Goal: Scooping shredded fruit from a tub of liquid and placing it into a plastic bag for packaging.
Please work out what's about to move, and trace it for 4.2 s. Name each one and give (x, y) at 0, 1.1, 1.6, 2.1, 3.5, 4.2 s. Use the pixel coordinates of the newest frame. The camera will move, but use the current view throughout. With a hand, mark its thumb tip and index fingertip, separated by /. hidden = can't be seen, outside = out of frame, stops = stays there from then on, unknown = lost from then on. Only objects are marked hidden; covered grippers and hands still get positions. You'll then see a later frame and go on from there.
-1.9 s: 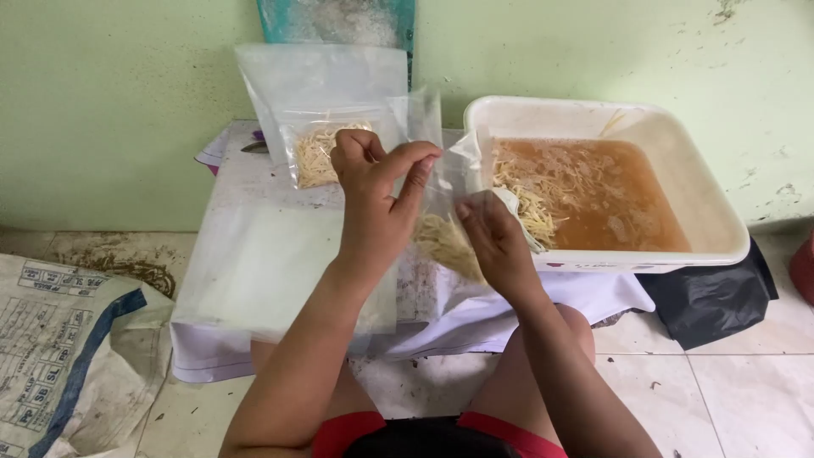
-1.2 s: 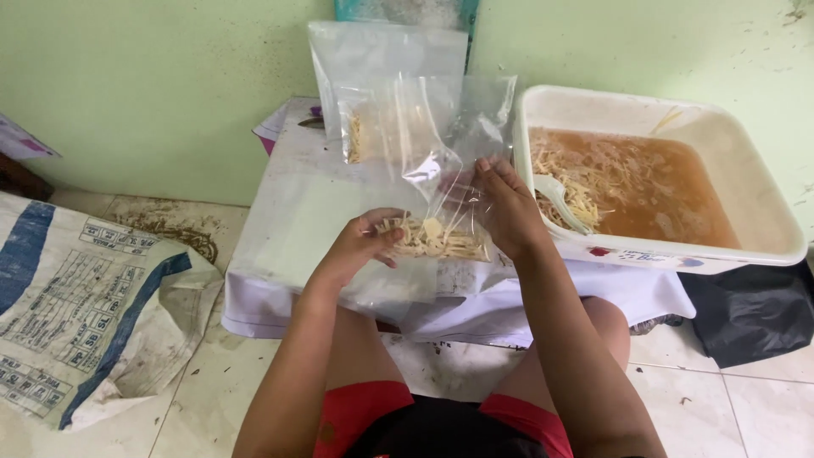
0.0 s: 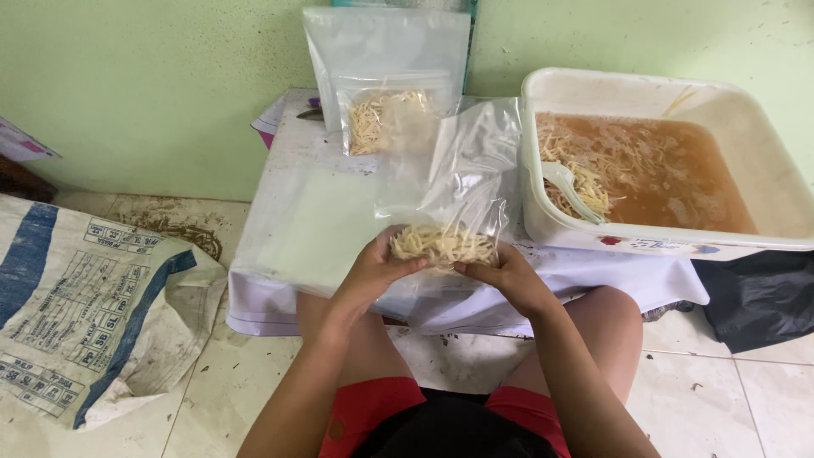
clear plastic bag filled with shredded fruit: (448, 210) (445, 225) (451, 232) (440, 229) (444, 229) (453, 240)
left hand: (427, 271)/(416, 237) (422, 271)/(412, 253) (428, 273)/(415, 250) (419, 256)/(400, 259) (411, 273)/(403, 249) (419, 278)/(415, 257)
right hand: (465, 274)/(462, 252) (459, 281)/(453, 258) (462, 270)/(465, 259) (470, 278)/(469, 266) stops

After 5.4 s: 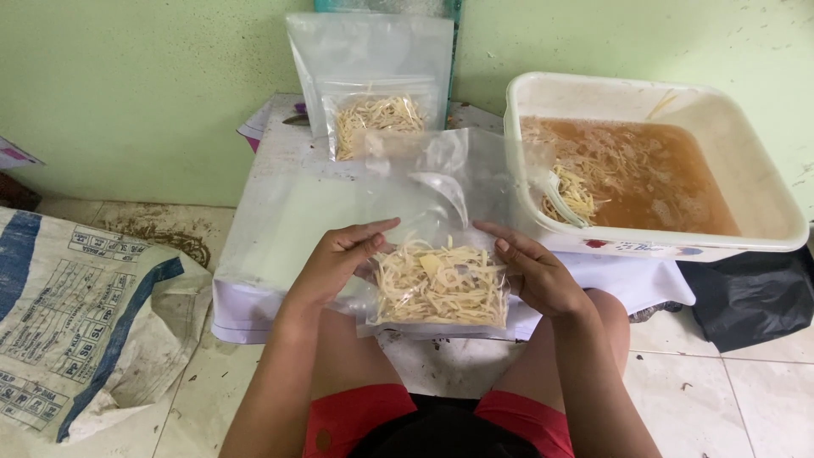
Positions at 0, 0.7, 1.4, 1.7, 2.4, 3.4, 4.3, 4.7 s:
clear plastic bag filled with shredded fruit: (436, 244) (451, 273) (414, 205) (392, 186) (411, 214) (381, 131) (376, 124) (376, 124)
left hand: (382, 237)/(391, 223) (360, 229)/(372, 213) (408, 237)/(412, 230) (373, 218)/(368, 205) (358, 227)/(355, 223) (359, 181)/(355, 174) (389, 228)/(381, 198) (405, 260)/(395, 228)
right hand: (500, 241)/(478, 218) (524, 240)/(500, 237) (465, 191)/(458, 158) (453, 193)/(481, 158) (456, 213)/(456, 199) (416, 158)/(421, 154) (420, 203)/(416, 186) (472, 275)/(461, 261)

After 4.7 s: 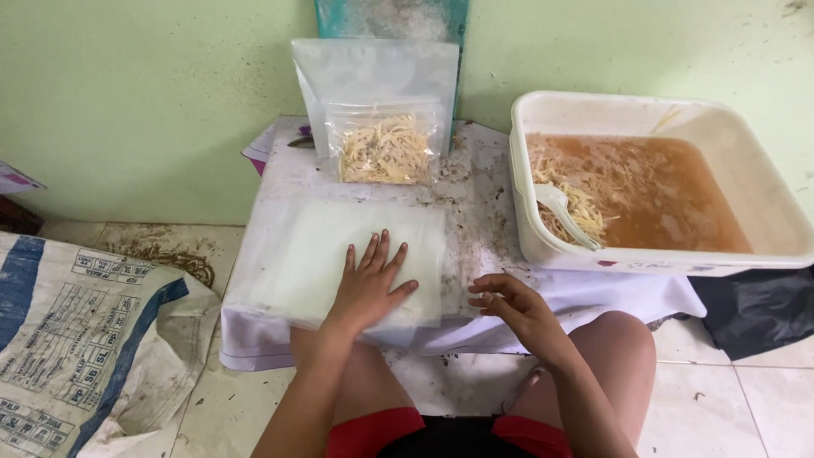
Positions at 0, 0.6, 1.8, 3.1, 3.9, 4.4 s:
clear plastic zip bag: (356, 263) (359, 263) (412, 253) (433, 260) (450, 253) (474, 268)
left hand: (418, 280)/(405, 246) (389, 253)/(395, 234) (439, 256)/(448, 239) (355, 244)/(362, 238) (440, 297)/(412, 207) (460, 283)/(464, 231)
right hand: (487, 296)/(475, 281) (511, 327)/(495, 316) (504, 261)/(521, 243) (487, 254)/(453, 258) (497, 225)/(446, 236) (505, 227)/(465, 261)

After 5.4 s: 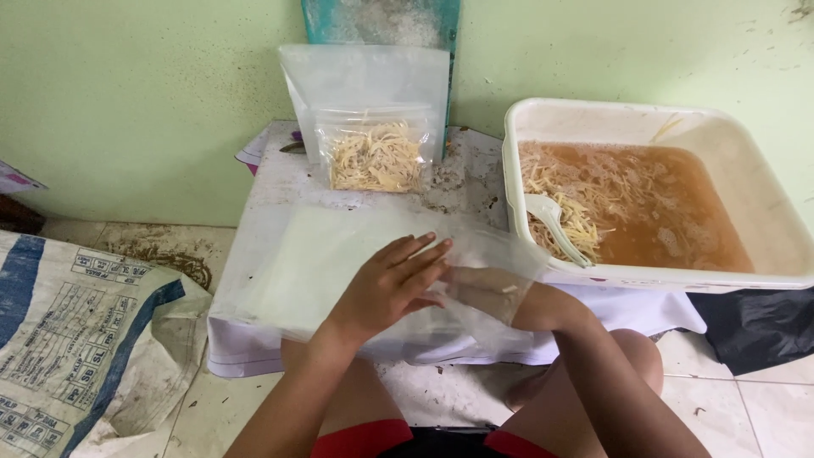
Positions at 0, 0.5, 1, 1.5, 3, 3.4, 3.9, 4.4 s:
clear plastic zip bag: (468, 288) (475, 291) (452, 279) (449, 274) (505, 211) (524, 214) (535, 213) (534, 216)
white plastic spoon: (552, 226) (552, 226) (552, 226) (552, 226) (562, 209) (702, 182) (737, 233) (686, 198)
left hand: (450, 305)/(455, 258) (460, 307)/(476, 270) (450, 298)/(455, 234) (468, 292)/(479, 248) (488, 192)/(500, 166) (527, 200)/(531, 173) (531, 203)/(535, 175) (530, 204)/(540, 179)
right hand: (481, 293)/(452, 286) (487, 296)/(467, 296) (486, 300)/(463, 270) (487, 313)/(463, 279) (581, 250)/(584, 233) (784, 196)/(749, 195) (778, 248)/(766, 251) (703, 207)/(709, 199)

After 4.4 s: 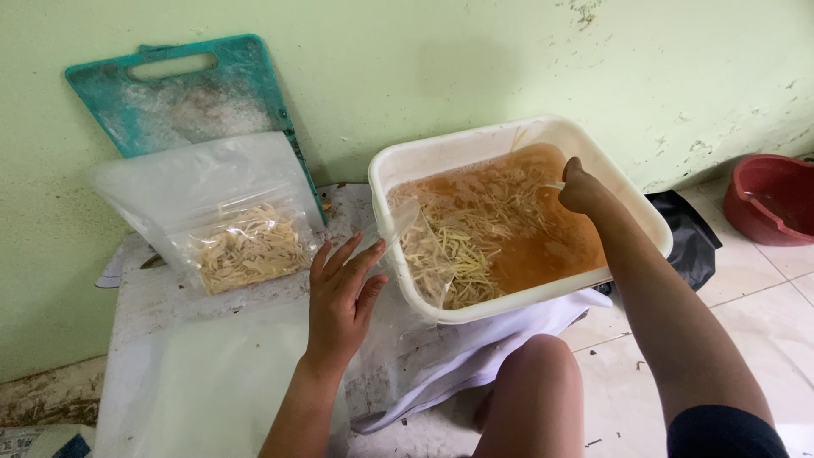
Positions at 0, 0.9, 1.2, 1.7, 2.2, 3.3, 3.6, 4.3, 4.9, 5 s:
clear plastic zip bag: (394, 286) (384, 278) (375, 272) (369, 274) (369, 270) (370, 273) (370, 274) (372, 278) (363, 306) (362, 312)
white plastic spoon: (549, 187) (513, 184) (478, 204) (474, 206) (467, 227) (465, 233) (465, 233) (473, 207) (423, 234) (404, 241)
left hand: (387, 275)/(387, 247) (373, 268)/(371, 241) (358, 263)/(356, 235) (354, 256)/(348, 232) (354, 251)/(349, 230) (352, 258)/(350, 236) (354, 259)/(351, 237) (358, 259)/(356, 238) (364, 270)/(359, 242) (359, 266)/(358, 238)
right hand: (566, 191)/(568, 182) (545, 201)/(548, 190) (517, 219)/(522, 211) (510, 224)/(514, 212) (506, 239)/(504, 228) (505, 243)/(504, 233) (505, 243)/(503, 234) (518, 226)/(519, 210) (477, 220)/(465, 208) (439, 234)/(438, 219)

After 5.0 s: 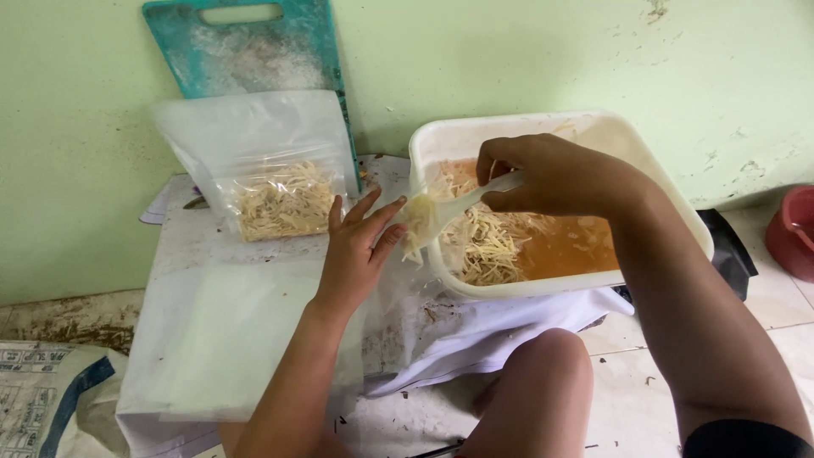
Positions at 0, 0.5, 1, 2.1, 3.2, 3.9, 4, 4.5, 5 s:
clear plastic zip bag: (401, 270) (381, 264) (367, 266) (413, 246) (415, 249) (414, 249) (414, 251) (412, 245) (401, 226)
white plastic spoon: (455, 206) (386, 219) hidden (592, 214) (542, 158) (606, 144) (595, 155) (675, 254) (660, 264)
left hand: (405, 225)/(408, 200) (369, 214)/(378, 196) (340, 214)/(356, 201) (380, 219)/(382, 196) (373, 230)/(382, 207) (376, 229)/(376, 204) (375, 228)/(382, 203) (374, 226)/(376, 195) (366, 211)/(370, 185)
right hand: (492, 204)/(491, 191) (394, 241)/(405, 231) (397, 240)/(411, 245) (625, 224)/(623, 220) (578, 180)/(567, 166) (665, 153)/(633, 145) (650, 163)/(625, 158) (709, 235)/(726, 234) (690, 254)/(688, 253)

